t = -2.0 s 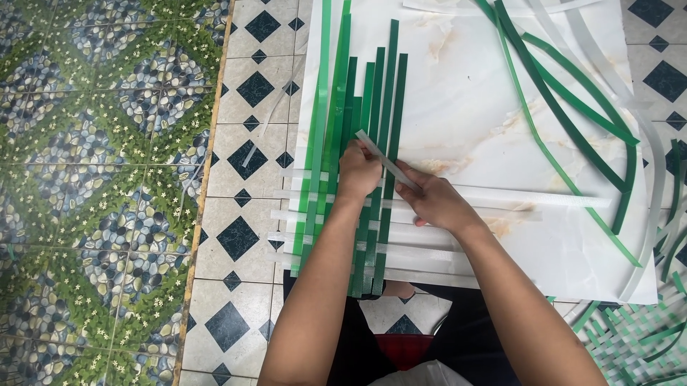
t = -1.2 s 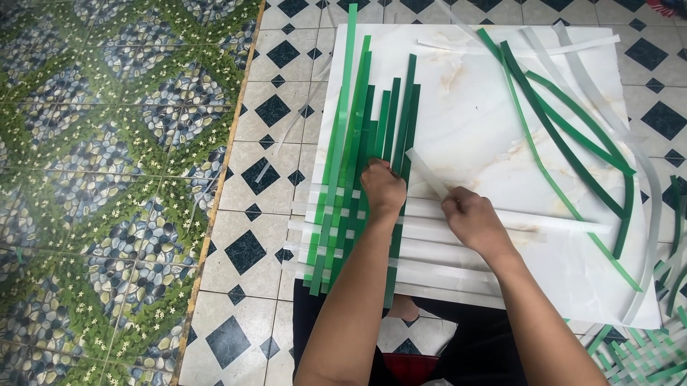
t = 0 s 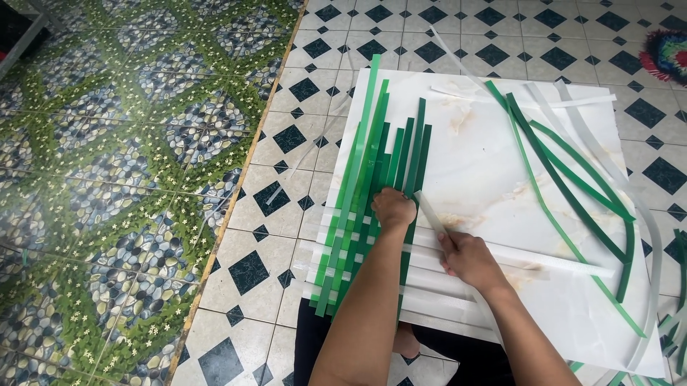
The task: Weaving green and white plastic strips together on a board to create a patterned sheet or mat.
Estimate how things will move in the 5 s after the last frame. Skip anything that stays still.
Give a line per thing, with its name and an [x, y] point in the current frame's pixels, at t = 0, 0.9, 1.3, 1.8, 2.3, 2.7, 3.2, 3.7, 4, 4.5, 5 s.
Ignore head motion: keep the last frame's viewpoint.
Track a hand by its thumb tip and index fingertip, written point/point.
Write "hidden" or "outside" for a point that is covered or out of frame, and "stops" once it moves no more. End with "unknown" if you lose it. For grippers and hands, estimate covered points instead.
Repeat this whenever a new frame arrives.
translucent white plastic strip: [480, 300] [459, 289] [459, 289] [462, 305] [464, 309] [460, 307] [460, 307] [507, 289] [506, 298] [512, 264] [503, 264]
left hand: [404, 198]/[400, 201] [412, 203]/[396, 200] [411, 204]/[397, 201] [408, 202]/[398, 202] [408, 202]/[404, 200] [421, 197]/[399, 196] [411, 196]/[403, 194] [404, 198]/[405, 196] [402, 199]/[405, 197] [391, 201]/[404, 193] [374, 189]/[383, 180]
right hand: [441, 236]/[440, 257] [443, 239]/[446, 255] [429, 208]/[447, 213] [420, 210]/[441, 216] [418, 210]/[440, 216] [419, 213]/[439, 217] [420, 209]/[440, 219] [452, 208]/[450, 234] [450, 235]/[449, 238] [427, 218]/[435, 219] [422, 224]/[421, 215]

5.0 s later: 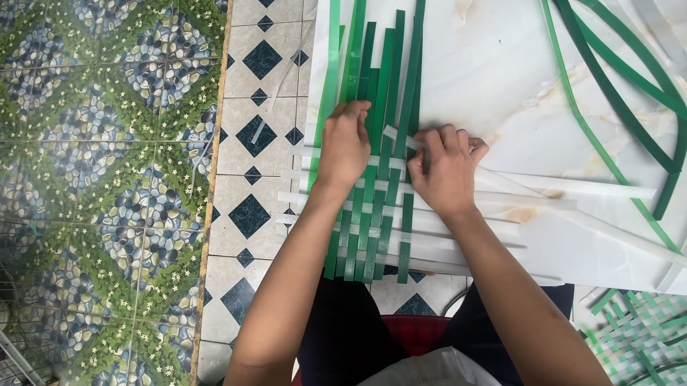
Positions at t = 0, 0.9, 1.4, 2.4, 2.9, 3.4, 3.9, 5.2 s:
translucent white plastic strip: [521, 193] [529, 170] [525, 165] [526, 151] [528, 155] [530, 159] [523, 161] [518, 161]
left hand: [357, 118]/[368, 104] [373, 119]/[381, 90] [386, 92]/[384, 93] [367, 100]/[381, 111] [376, 119]/[374, 104] [371, 121]/[376, 120] [371, 124]/[377, 120] [349, 108]/[352, 95]
right hand: [422, 154]/[420, 143] [389, 165]/[386, 140] [390, 162]/[392, 137] [390, 163]/[390, 140] [391, 164]/[394, 139] [391, 164]/[392, 140] [389, 165]/[395, 140] [393, 164]/[388, 137]

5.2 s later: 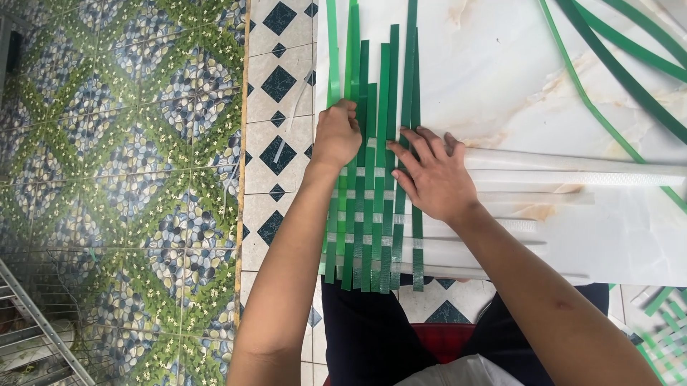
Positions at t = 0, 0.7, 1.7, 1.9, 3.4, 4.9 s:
left hand: [351, 122]/[353, 109] [366, 108]/[355, 103] [351, 124]/[362, 117] [355, 124]/[361, 116] [350, 140]/[338, 125] [347, 127]/[345, 127]

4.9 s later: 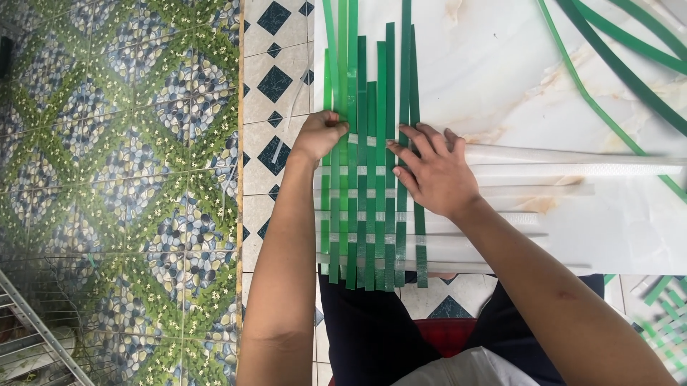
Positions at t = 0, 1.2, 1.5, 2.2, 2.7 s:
translucent white plastic strip: [510, 154] [497, 156] [494, 153] [493, 150] [488, 150]
left hand: [346, 127]/[344, 126] [332, 126]/[341, 129] [341, 113]/[338, 137] [330, 124]/[313, 124] [317, 132]/[309, 131]

